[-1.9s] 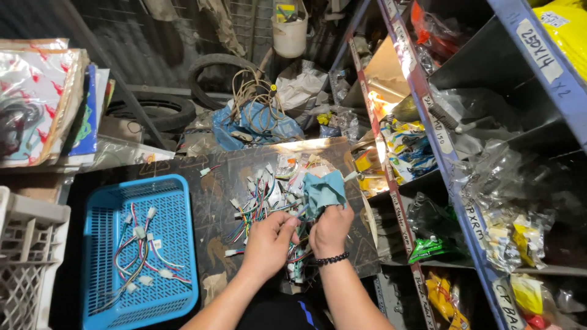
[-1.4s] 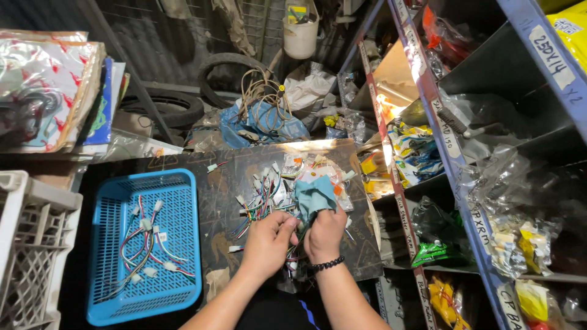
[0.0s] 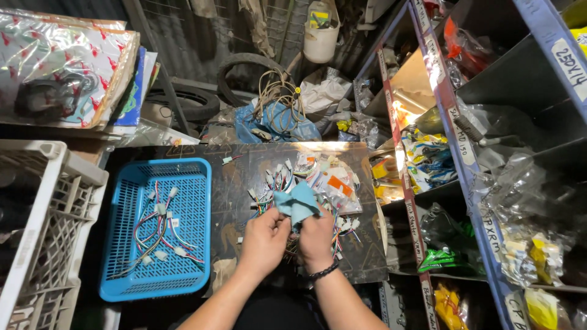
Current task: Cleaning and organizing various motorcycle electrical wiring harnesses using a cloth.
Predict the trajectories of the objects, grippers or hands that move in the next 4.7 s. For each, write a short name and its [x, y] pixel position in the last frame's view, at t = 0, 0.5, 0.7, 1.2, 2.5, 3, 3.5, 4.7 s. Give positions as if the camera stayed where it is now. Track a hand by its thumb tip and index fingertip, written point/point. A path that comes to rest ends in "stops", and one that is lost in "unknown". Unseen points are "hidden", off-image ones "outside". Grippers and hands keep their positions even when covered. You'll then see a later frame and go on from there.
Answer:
light blue cloth: [297, 203] [301, 191] [289, 191] [285, 190] [277, 204] [269, 193] [260, 195] [285, 196]
multicolored wiring harness with white connectors: [293, 229] [287, 226] [280, 223] [278, 222] [276, 222] [265, 223] [263, 215] [283, 223]
left hand: [288, 224]/[290, 228] [279, 226]/[281, 226] [274, 226]/[274, 223] [269, 225]/[271, 225] [267, 223]/[266, 228] [256, 224]/[260, 225] [252, 220]/[254, 218] [274, 220]/[276, 224]
right hand: [306, 211]/[300, 200] [306, 193]/[297, 189] [293, 197]/[287, 189] [291, 197]/[282, 191] [282, 211]/[275, 204] [274, 195]/[266, 191] [266, 203]/[256, 194] [291, 203]/[283, 198]

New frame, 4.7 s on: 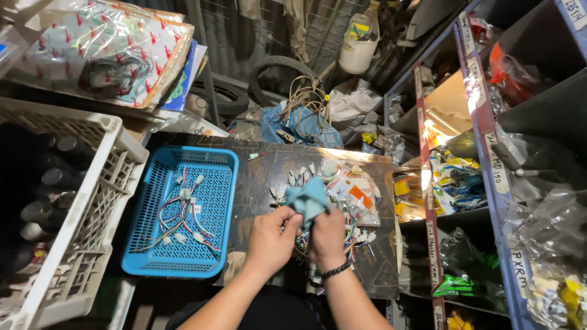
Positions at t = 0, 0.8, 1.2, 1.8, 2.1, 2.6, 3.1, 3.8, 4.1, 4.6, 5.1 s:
light blue cloth: [308, 199] [324, 189] [303, 197] [264, 192] [227, 195] [238, 189] [226, 189] [243, 184] [296, 195] [369, 224] [365, 219]
multicolored wiring harness with white connectors: [304, 225] [310, 218] [301, 215] [262, 204] [224, 207] [226, 214] [214, 215] hidden hidden hidden hidden
left hand: [296, 220]/[298, 225] [304, 223]/[306, 227] [293, 215]/[293, 218] [254, 213]/[255, 218] [217, 221]/[203, 211] [233, 213]/[221, 202] [225, 215]/[214, 201] [242, 210]/[234, 196] [290, 214]/[288, 202] [347, 229]/[352, 219] [337, 222]/[336, 212]
right hand: [313, 207]/[306, 201] [330, 195]/[323, 189] [306, 205]/[299, 201] [268, 201]/[259, 194] [233, 202]/[226, 201] [244, 202]/[235, 197] [234, 199]/[229, 202] [248, 191]/[245, 195] [298, 198]/[298, 197] [371, 225]/[367, 230] [368, 224]/[364, 226]

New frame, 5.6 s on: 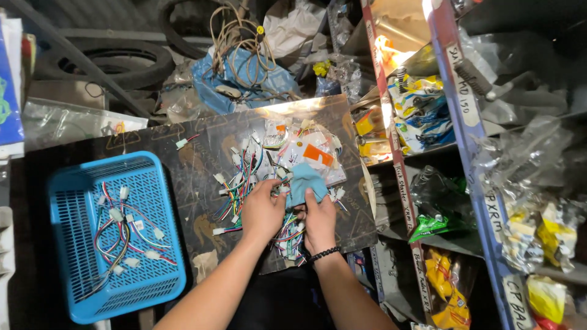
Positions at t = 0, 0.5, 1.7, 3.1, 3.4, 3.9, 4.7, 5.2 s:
light blue cloth: [305, 185] [301, 176] [236, 187] [225, 211] [224, 212] [231, 192] [225, 207] [228, 207]
multicolored wiring harness with white connectors: [282, 190] [276, 178] [219, 211] [218, 236] [220, 233] [225, 217] [206, 218] [223, 232]
left hand: [283, 197]/[281, 186] [274, 190]/[271, 183] [218, 213]/[218, 206] [220, 236]/[224, 245] [220, 237]/[226, 245] [221, 227]/[227, 231] [205, 224]/[210, 216] [223, 234]/[226, 233]
right hand: [308, 189]/[306, 192] [305, 178]/[303, 182] [251, 181]/[245, 200] [227, 200]/[226, 200] [229, 195]/[229, 211] [244, 180]/[242, 182] [231, 206]/[228, 208] [232, 188]/[238, 210]

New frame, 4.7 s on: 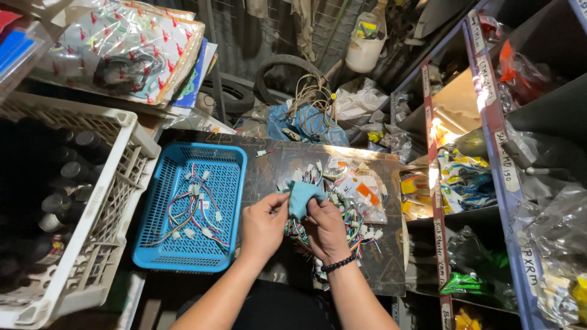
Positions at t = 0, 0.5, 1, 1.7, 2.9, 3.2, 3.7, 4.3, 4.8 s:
light blue cloth: [304, 197] [308, 197] [305, 191] [306, 192] [242, 187] [244, 191] [248, 197] [246, 192] [247, 191]
multicolored wiring harness with white connectors: [288, 200] [296, 216] [298, 213] [299, 211] [233, 196] [236, 195] [235, 197] [190, 197] [185, 206]
left hand: [287, 204]/[292, 199] [294, 218]/[295, 220] [294, 214]/[294, 217] [298, 213]/[298, 215] [243, 202]/[232, 199] [246, 202]/[236, 196] [242, 200]/[239, 185] [224, 203]/[219, 194] [236, 205]/[226, 190]
right hand: [310, 197]/[304, 199] [317, 182]/[313, 202] [312, 184]/[313, 202] [312, 188]/[315, 202] [242, 192]/[243, 204] [241, 191]/[239, 198] [243, 198]/[243, 205] [251, 187]/[251, 194] [251, 185]/[250, 191]

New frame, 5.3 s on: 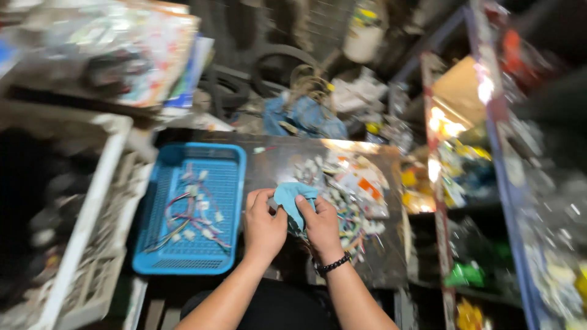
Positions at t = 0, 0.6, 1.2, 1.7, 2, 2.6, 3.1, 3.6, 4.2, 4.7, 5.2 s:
light blue cloth: [293, 199] [370, 244] [383, 245] [369, 234] [369, 228] [369, 205] [311, 186] [297, 180] [293, 179] [253, 184] [254, 190]
multicolored wiring harness with white connectors: hidden hidden [350, 227] [349, 225] [351, 219] [349, 201] [291, 195] [289, 200] [282, 194] [259, 207] [259, 212]
left hand: [281, 208]/[279, 195] [351, 241]/[352, 232] [354, 235]/[351, 228] [352, 231]/[351, 224] [355, 228]/[354, 220] [351, 201]/[357, 188] [289, 193]/[291, 187] [291, 196]/[295, 193] [278, 192]/[280, 187] [259, 204]/[261, 204] [260, 214]/[258, 210]
right hand: [298, 193]/[297, 201] [376, 236]/[372, 246] [389, 243]/[383, 243] [373, 231]/[368, 243] [371, 226]/[367, 233] [375, 204]/[369, 206] [332, 177]/[319, 204] [299, 179]/[295, 186] [298, 168]/[290, 174] [252, 175]/[253, 188] [259, 189]/[251, 194]

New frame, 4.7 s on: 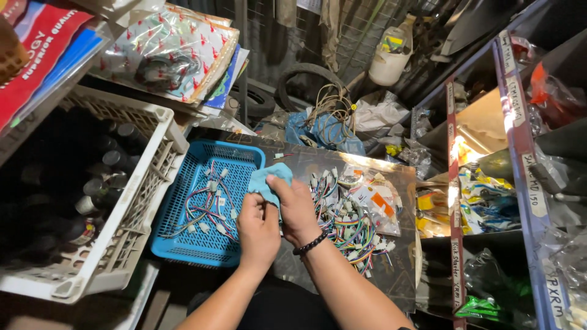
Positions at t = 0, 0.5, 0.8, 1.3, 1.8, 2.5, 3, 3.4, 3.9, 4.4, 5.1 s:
light blue cloth: [269, 182] [268, 189] [267, 191] [270, 194] [279, 194] [272, 198] [264, 209] [271, 204] [295, 204] [270, 214] [286, 194]
multicolored wiring harness with white connectors: [271, 205] [270, 212] [269, 215] [271, 218] [266, 207] [262, 212] [271, 216] [275, 221] [261, 205] [266, 205] [284, 195]
left hand: [272, 203]/[274, 203] [271, 214]/[270, 209] [271, 213]/[269, 210] [274, 215]/[272, 210] [258, 207]/[265, 208] [253, 206]/[253, 197] [266, 219]/[265, 206] [266, 215]/[267, 201] [277, 204]/[265, 219] [275, 204]/[274, 210] [273, 204]/[278, 200]
right hand: [269, 174]/[268, 186] [273, 188]/[265, 193] [272, 192]/[265, 198] [273, 197]/[266, 198] [285, 186]/[275, 195] [301, 181]/[271, 189] [274, 194]/[268, 194] [286, 186]/[275, 189] [310, 178]/[296, 185] [265, 201]/[269, 186] [293, 187]/[286, 185]

